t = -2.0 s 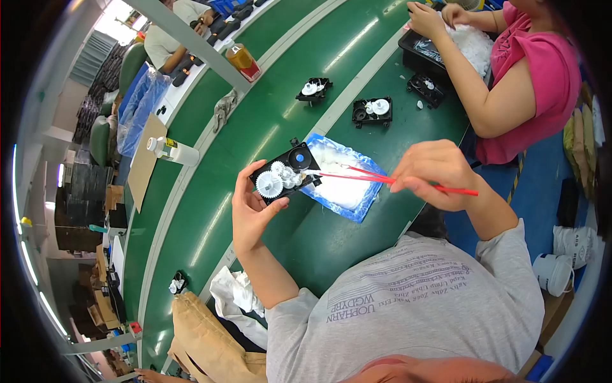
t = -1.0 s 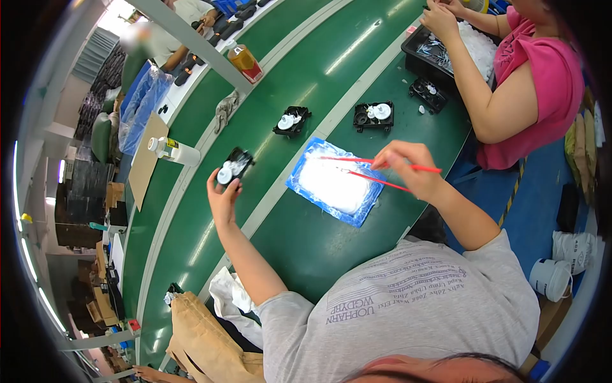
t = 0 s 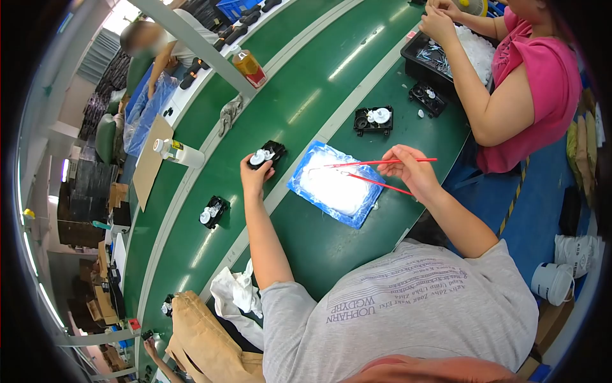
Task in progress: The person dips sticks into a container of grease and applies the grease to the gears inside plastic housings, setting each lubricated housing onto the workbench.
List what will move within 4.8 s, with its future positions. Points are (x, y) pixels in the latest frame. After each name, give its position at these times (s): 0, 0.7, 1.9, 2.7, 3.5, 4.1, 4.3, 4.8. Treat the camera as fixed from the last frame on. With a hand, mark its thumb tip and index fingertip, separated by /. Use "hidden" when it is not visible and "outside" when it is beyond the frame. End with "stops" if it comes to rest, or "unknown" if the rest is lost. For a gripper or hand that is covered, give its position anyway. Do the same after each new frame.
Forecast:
red grease stick: (382, 162) (389, 173) (369, 179) (380, 175) (389, 193) (382, 197) (381, 204) (371, 179)
black housing with white gears: (266, 156) (251, 175) (293, 187) (279, 195) (275, 192) (278, 191) (279, 188) (254, 169)
left hand: (270, 160)/(255, 154) (276, 182)/(251, 160) (301, 203)/(290, 171) (297, 212)/(276, 171) (288, 213)/(261, 173) (287, 211)/(262, 173) (283, 210)/(261, 171) (260, 191)/(239, 165)
right hand: (397, 149)/(384, 158) (414, 166)/(403, 179) (358, 174)/(363, 178) (401, 157)/(390, 175) (393, 193)/(397, 196) (380, 198)/(384, 197) (395, 210)/(389, 205) (391, 198)/(387, 192)

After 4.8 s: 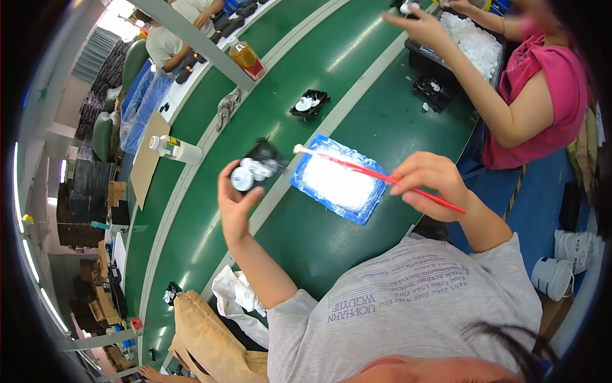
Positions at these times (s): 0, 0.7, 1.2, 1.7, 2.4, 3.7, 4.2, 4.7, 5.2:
red grease stick: (381, 177) (394, 155) (395, 173) (383, 166) (385, 186) (384, 190) (403, 192) (373, 197) (374, 178)
black housing with white gears: (256, 168) (170, 322) stops
black housing with white gears: (309, 104) (309, 104) (272, 142) (282, 179) (293, 189) (289, 199) (296, 198) (270, 201) (281, 202)
left hand: (261, 188)/(239, 162) (279, 147)/(248, 136) (272, 152)/(254, 141) (289, 182)/(262, 153) (295, 193)/(271, 162) (296, 202)/(269, 163) (301, 205)/(275, 164) (299, 204)/(272, 164) (301, 213)/(283, 171)
right hand: (401, 197)/(398, 191) (411, 133)/(397, 150) (402, 178)/(397, 176) (408, 160)/(396, 169) (392, 190)/(390, 189) (396, 184)/(390, 192) (420, 187)/(415, 195) (395, 197)/(389, 200) (425, 160)/(412, 174)

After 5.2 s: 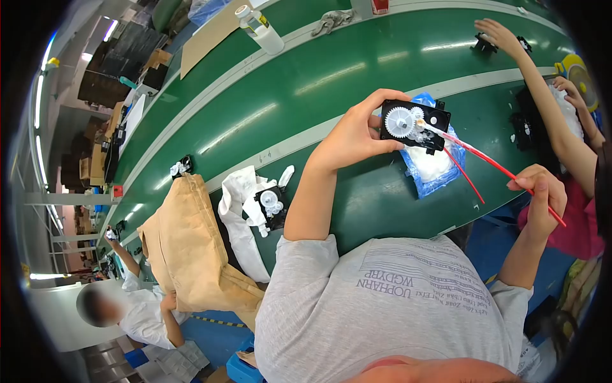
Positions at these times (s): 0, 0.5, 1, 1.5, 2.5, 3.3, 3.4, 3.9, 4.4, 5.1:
red grease stick: (491, 163) (507, 174) (503, 182) (504, 175) (494, 168) (489, 176) (487, 179) (489, 174) (493, 156) (511, 180)
black housing with white gears: (415, 124) (430, 107) (469, 108) (350, 60) (336, 90) stops
black housing with white gears: (486, 43) (486, 43) (486, 43) (486, 43) (436, 23) (497, 81) (488, 80) (489, 79) (510, 102) (511, 123)
left hand: (401, 150)/(407, 100) (395, 134)/(389, 80) (400, 131)/(391, 79) (305, 75)/(287, 64) (408, 35)/(399, 24) (373, 97)/(355, 58) (374, 99)/(356, 63) (378, 102)/(358, 66) (406, 123)/(392, 81) (414, 137)/(413, 95)
right hand: (541, 178)/(520, 182) (536, 200)/(522, 198) (516, 193)/(509, 193) (504, 179)/(501, 179) (514, 159)/(499, 169) (502, 176)/(494, 176) (497, 185)/(493, 183) (512, 178)/(498, 185) (515, 163)/(501, 164) (506, 171)/(506, 175)

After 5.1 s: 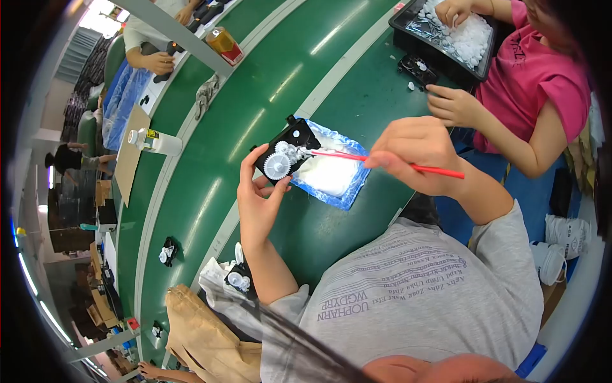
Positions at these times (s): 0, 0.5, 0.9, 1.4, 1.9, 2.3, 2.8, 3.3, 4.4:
red grease stick: (384, 162) (375, 175) (388, 163) (398, 154) (381, 167) (391, 169) (400, 152) (403, 172) (382, 145)
black housing with white gears: (286, 151) (290, 159) (296, 156) (285, 159) (289, 162) (287, 160) (284, 161) (289, 151) (179, 252)
left hand: (289, 177)/(264, 144) (286, 180)/(263, 147) (289, 181)/(267, 147) (287, 181)/(261, 145) (289, 185)/(266, 147) (288, 185)/(262, 148) (276, 187)/(253, 148) (280, 181)/(256, 145) (234, 283)/(216, 273)
right hand: (370, 160)/(377, 161) (357, 172)/(362, 170) (373, 152)/(374, 160) (402, 137)/(395, 156) (392, 160)/(386, 171) (402, 159)/(396, 169) (428, 125)/(412, 151) (398, 173)/(402, 170) (405, 114)/(395, 136)

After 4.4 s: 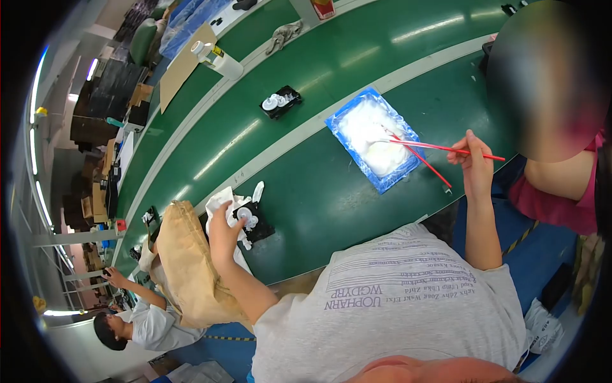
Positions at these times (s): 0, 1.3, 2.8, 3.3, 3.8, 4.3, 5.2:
red grease stick: (440, 148) (445, 157) (440, 158) (420, 182) (430, 175) (438, 162) (441, 160)
black housing with white gears: (251, 221) (308, 106) (345, 119) (346, 117) (349, 121) stops
left hand: (242, 219)/(228, 202) (281, 100)/(287, 88) (335, 150)/(323, 99) (334, 146)/(320, 97) (334, 149)/(325, 99) (335, 152)/(319, 97) (336, 154)/(321, 96)
right hand: (472, 132)/(454, 146) (475, 142)/(455, 156) (446, 160)/(442, 161) (419, 183)/(423, 183) (429, 173)/(430, 174) (455, 155)/(441, 168) (461, 153)/(445, 168)

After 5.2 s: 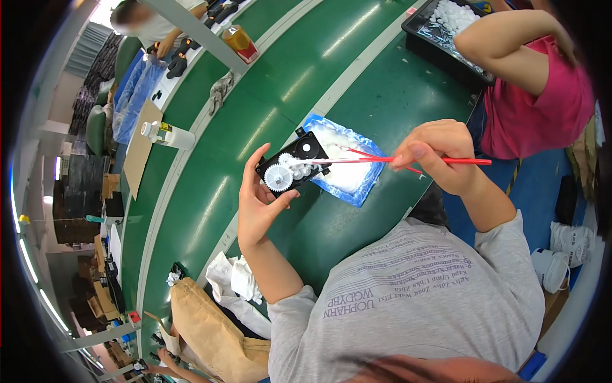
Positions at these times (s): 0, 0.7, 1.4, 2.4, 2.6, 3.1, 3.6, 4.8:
red grease stick: (392, 160) (400, 157) (395, 145) (391, 154) (397, 145) (401, 165) (399, 146) (401, 129)
black housing with white gears: (293, 165) (287, 165) (230, 162) (198, 241) stops
left hand: (299, 192)/(266, 143) (289, 197)/(257, 147) (234, 174)/(209, 166) (202, 180)/(171, 180) (207, 178)/(175, 175) (216, 172)/(182, 167) (213, 176)/(179, 171) (256, 183)/(249, 178)
right hand: (408, 145)/(400, 165) (436, 145)/(421, 162) (410, 124)/(396, 146) (411, 124)/(401, 147) (423, 119)/(413, 138) (416, 136)/(403, 162) (429, 120)/(420, 139) (426, 109)/(423, 122)

